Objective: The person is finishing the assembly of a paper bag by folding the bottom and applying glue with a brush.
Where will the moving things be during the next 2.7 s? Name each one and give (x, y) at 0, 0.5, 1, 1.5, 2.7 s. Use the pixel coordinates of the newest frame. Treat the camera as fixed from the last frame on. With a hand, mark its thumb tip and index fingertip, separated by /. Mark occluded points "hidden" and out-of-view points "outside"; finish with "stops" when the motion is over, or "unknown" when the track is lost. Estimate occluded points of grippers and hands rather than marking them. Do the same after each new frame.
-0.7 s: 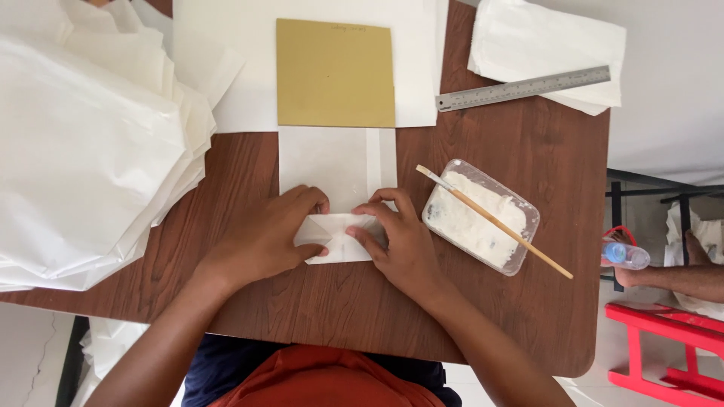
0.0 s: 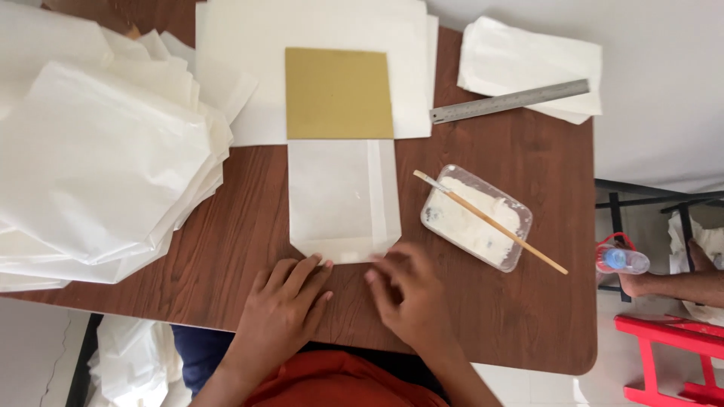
white paper bag: (343, 200) (341, 230) (355, 281) (255, 366) (349, 292)
yellow cardboard template: (338, 94) (338, 94) (304, 98) (24, 203) (119, 131)
left hand: (328, 293)/(328, 266) (323, 335)/(323, 304) (239, 386)/(255, 299) outside (120, 247)/(121, 223)
right hand: (371, 276)/(375, 254) (370, 275)/(398, 252) (438, 336)/(453, 294) outside/(350, 387) (415, 356)/(421, 346)

